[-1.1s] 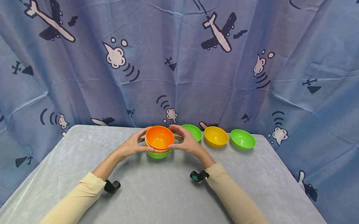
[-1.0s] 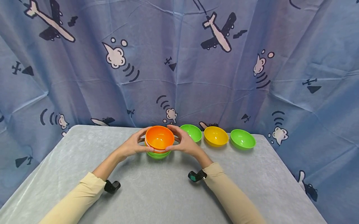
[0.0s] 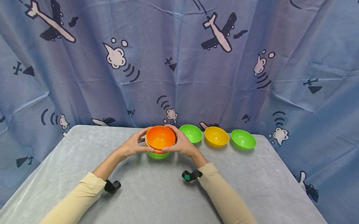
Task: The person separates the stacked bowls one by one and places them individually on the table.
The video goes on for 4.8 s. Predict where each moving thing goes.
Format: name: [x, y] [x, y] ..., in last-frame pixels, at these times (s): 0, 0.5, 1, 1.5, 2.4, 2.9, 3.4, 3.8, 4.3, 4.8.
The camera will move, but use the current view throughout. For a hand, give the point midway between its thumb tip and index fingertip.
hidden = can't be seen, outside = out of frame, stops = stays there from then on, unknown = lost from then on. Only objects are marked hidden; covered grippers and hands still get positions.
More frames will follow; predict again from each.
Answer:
orange plastic bowl: [160, 138] [165, 132] [172, 130] [182, 131] [210, 134] [224, 135] [241, 137] [261, 138] [274, 142] [274, 145]
right hand: [169, 138] [174, 132] [181, 129] [191, 130] [218, 134] [232, 134] [248, 136] [269, 138] [282, 141] [281, 144]

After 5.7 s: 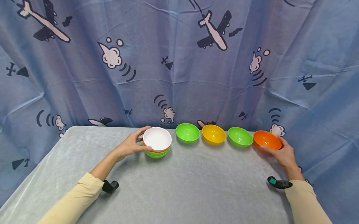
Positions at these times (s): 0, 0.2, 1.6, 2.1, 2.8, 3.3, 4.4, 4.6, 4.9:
right hand: [276, 140] [275, 140] [278, 132] [269, 127] [243, 126] [227, 126] [200, 126] [196, 128] [191, 130]

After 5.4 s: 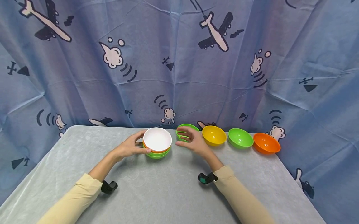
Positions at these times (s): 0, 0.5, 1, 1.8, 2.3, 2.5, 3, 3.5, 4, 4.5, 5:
white plastic bowl: [157, 139] [157, 139] [157, 139] [158, 139] [158, 139] [158, 138] [160, 133] [165, 131] [173, 130] [179, 132] [184, 134]
right hand: [183, 135] [172, 138] [168, 138] [166, 139] [166, 138] [167, 137] [169, 133] [174, 130] [182, 130] [187, 132] [192, 134]

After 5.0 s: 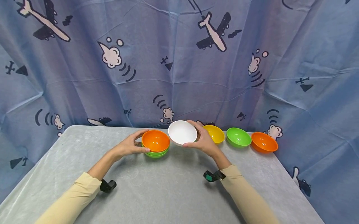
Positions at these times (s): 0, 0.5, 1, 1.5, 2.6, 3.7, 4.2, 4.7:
white plastic bowl: [183, 133] [192, 135] [202, 137] [212, 140] [244, 153] [270, 165] [274, 166] [274, 167]
right hand: [191, 133] [200, 134] [210, 137] [220, 139] [251, 151] [277, 163] [281, 164] [282, 164]

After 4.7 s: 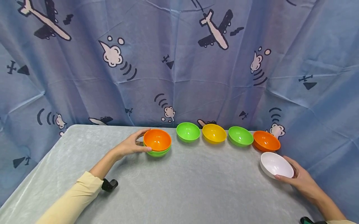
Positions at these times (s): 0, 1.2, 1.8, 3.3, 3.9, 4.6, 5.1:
right hand: [284, 163] [279, 148] [252, 139] [210, 133] [198, 134] [182, 136] [172, 139]

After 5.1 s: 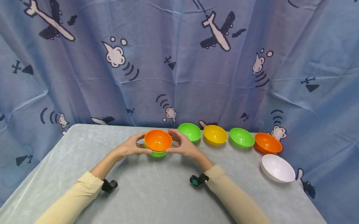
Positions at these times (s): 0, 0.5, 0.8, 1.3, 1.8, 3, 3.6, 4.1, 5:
orange plastic bowl: [158, 141] [158, 141] [158, 141] [159, 140] [161, 135] [179, 135] [191, 137] [199, 140] [217, 146]
right hand: [173, 139] [168, 140] [167, 140] [168, 138] [171, 134] [188, 133] [200, 136] [208, 139] [226, 145]

